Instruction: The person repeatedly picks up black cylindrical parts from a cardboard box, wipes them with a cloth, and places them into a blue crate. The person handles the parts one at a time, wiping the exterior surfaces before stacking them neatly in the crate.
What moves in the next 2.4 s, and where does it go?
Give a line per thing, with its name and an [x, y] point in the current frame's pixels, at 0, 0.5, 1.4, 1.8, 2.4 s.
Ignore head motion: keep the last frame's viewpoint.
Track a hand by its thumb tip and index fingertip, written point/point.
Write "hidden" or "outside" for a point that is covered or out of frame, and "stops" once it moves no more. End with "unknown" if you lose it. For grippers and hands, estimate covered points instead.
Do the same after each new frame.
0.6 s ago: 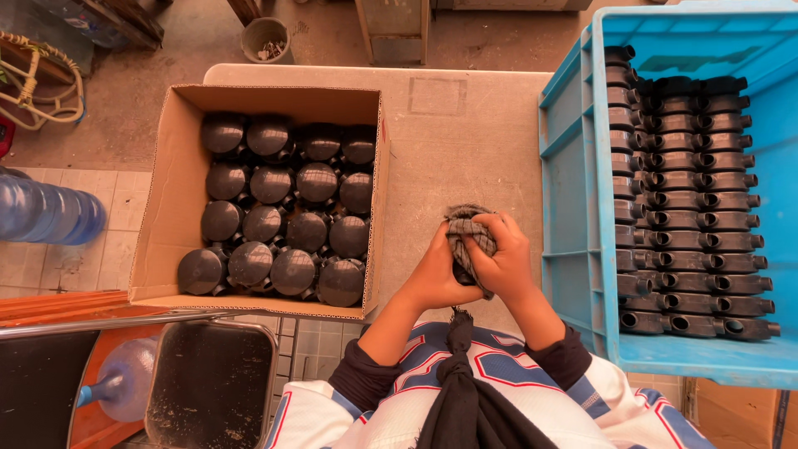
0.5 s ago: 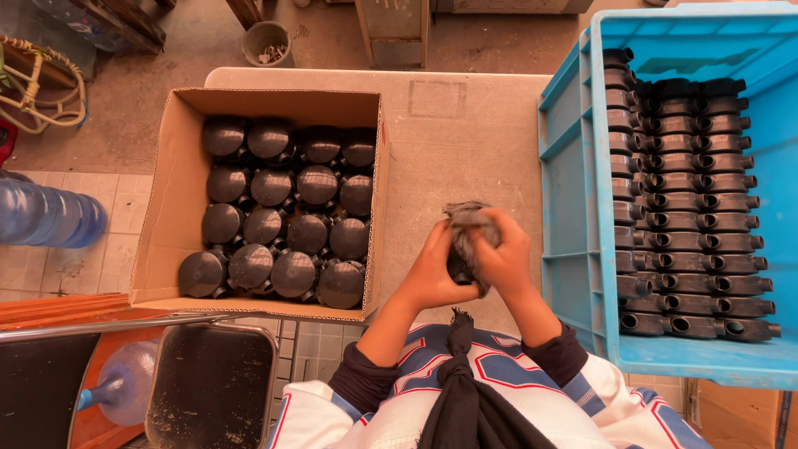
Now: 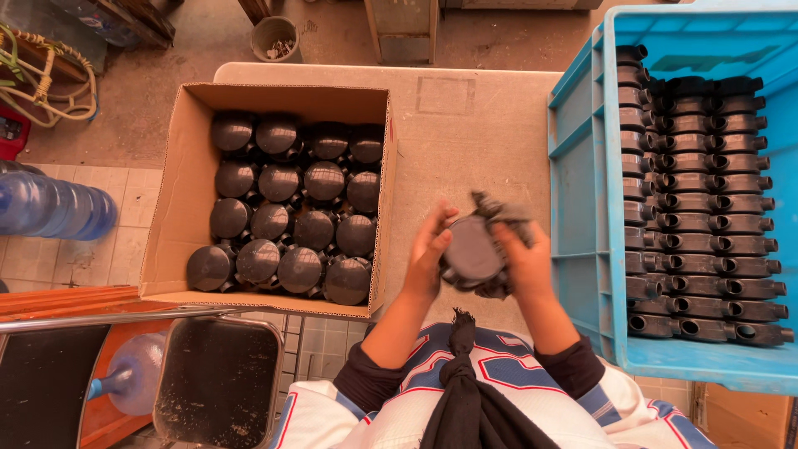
black round plastic part: [473, 248] [443, 255] [453, 239] [451, 246] [448, 250]
gray wiping cloth: [504, 227] [446, 236] [512, 221] [479, 258] [473, 263]
left hand: [449, 238]/[449, 205] [435, 224]/[468, 208] [430, 218]/[450, 231] [430, 225]/[461, 234] [432, 223]/[470, 226]
right hand: [494, 227]/[502, 219] [445, 276]/[432, 244] [507, 220]/[538, 187] [473, 251]/[477, 235] [467, 264]/[464, 239]

